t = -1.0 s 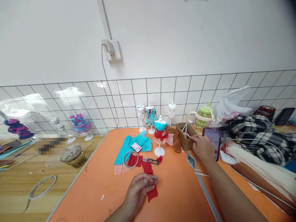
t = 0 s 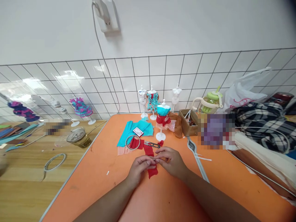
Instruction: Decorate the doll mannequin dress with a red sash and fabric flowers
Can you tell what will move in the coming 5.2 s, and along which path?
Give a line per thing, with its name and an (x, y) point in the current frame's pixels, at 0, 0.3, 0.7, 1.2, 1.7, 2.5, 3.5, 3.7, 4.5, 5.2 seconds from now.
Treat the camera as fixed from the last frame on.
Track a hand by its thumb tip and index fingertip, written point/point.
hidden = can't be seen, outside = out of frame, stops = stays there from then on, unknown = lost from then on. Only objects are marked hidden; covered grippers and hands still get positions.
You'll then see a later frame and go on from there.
red fabric strip: (151, 160) (151, 160) (151, 160) (151, 160) (151, 160) (151, 160) (159, 169) (156, 171) (155, 179) (154, 178)
small piece of white tape: (154, 159) (154, 158) (155, 158) (154, 159) (164, 148) hidden hidden hidden hidden hidden
left hand: (152, 161)/(154, 163) (150, 159)/(152, 156) (154, 162)/(155, 157) (150, 158)/(152, 160) (154, 160)/(156, 155) (160, 161)/(159, 158) (153, 160)/(153, 158) (148, 171)/(151, 163) (153, 185)/(153, 187) (151, 183)/(153, 185)
right hand: (158, 159)/(155, 159) (160, 155)/(157, 157) (159, 159)/(156, 159) (159, 157)/(155, 160) (165, 148)/(163, 148) (164, 150)/(163, 147) (161, 154)/(159, 147) (157, 178)/(156, 177) (158, 183)/(158, 184) (157, 182)/(157, 183)

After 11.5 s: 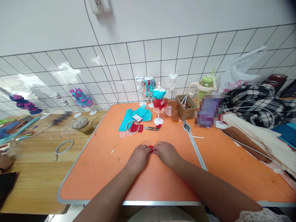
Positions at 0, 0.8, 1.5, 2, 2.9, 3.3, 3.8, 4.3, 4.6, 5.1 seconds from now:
red fabric strip: (151, 149) (152, 151) (152, 148) (151, 136) (151, 127) (153, 130) (155, 132) (155, 132) (152, 129) (158, 146)
left hand: (151, 152)/(153, 153) (151, 151)/(153, 154) (149, 149)/(152, 150) (147, 137)/(148, 138) (149, 129)/(150, 129) (152, 132)/(152, 132) (152, 133)/(154, 133) (153, 133)/(154, 133) (151, 130)/(152, 131) (154, 143)/(157, 146)
right hand: (154, 151)/(156, 153) (155, 151)/(155, 153) (154, 148)/(156, 151) (161, 131)/(158, 128) (154, 132)/(154, 134) (152, 134)/(153, 136) (153, 133)/(155, 136) (153, 133)/(157, 137) (153, 133)/(152, 134) (157, 141)/(156, 142)

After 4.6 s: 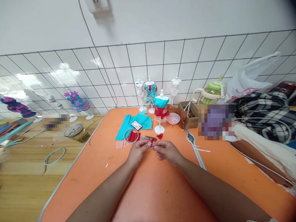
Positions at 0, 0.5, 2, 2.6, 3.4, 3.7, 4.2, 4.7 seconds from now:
red fabric strip: (153, 141) (159, 161) (159, 163) (158, 158) (157, 150) stops
left hand: (152, 143)/(153, 144) (155, 159)/(158, 163) (155, 159)/(161, 163) (154, 157)/(156, 159) (153, 150)/(155, 152) (155, 150)/(156, 152) (153, 150)/(155, 150) (155, 149)/(157, 147)
right hand: (154, 147)/(153, 147) (159, 155)/(158, 156) (160, 157)/(158, 161) (163, 156)/(161, 157) (157, 149)/(158, 147) (158, 145)/(158, 147) (157, 147)/(159, 147) (157, 147)/(160, 143)

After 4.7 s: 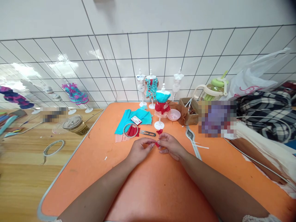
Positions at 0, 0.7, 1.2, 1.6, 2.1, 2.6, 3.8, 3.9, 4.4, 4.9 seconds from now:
red fabric strip: (157, 144) (156, 142) (155, 141) (158, 136) (153, 139) (154, 145) (142, 134) (140, 135) (145, 135) (145, 135)
black thread snips: (148, 133) (148, 133) (148, 133) (148, 133) (148, 133) (148, 133) (154, 138) (152, 139) (148, 143) (148, 141)
left hand: (154, 144)/(156, 142) (154, 143)/(156, 143) (154, 144)/(156, 143) (153, 141)/(151, 130) (153, 140)/(153, 141) (155, 146)/(156, 148) (142, 134)/(143, 138) (140, 133)/(142, 137) (144, 136)/(145, 141) (145, 136)/(146, 139)
right hand: (156, 142)/(160, 138) (156, 141)/(155, 139) (155, 141)/(155, 139) (158, 137)/(159, 139) (155, 144)/(154, 131) (155, 147)/(154, 145) (155, 143)/(152, 137) (152, 143)/(150, 139) (148, 140)/(144, 146) (149, 141)/(146, 147)

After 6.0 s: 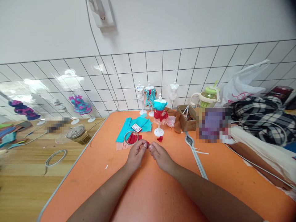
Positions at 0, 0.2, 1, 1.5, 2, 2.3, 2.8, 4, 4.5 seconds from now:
left hand: (147, 144)/(148, 148) (147, 144)/(148, 147) (147, 143)/(148, 146) (146, 141)/(150, 137) (142, 141)/(148, 137) (149, 145)/(148, 150) (151, 149)/(153, 146) (147, 144)/(149, 149) (148, 144)/(148, 150)
right hand: (150, 146)/(150, 152) (150, 145)/(150, 152) (151, 145)/(151, 152) (150, 144)/(149, 142) (150, 146)/(152, 146) (150, 149)/(151, 146) (151, 146)/(152, 146) (151, 146)/(150, 152) (151, 146)/(151, 153)

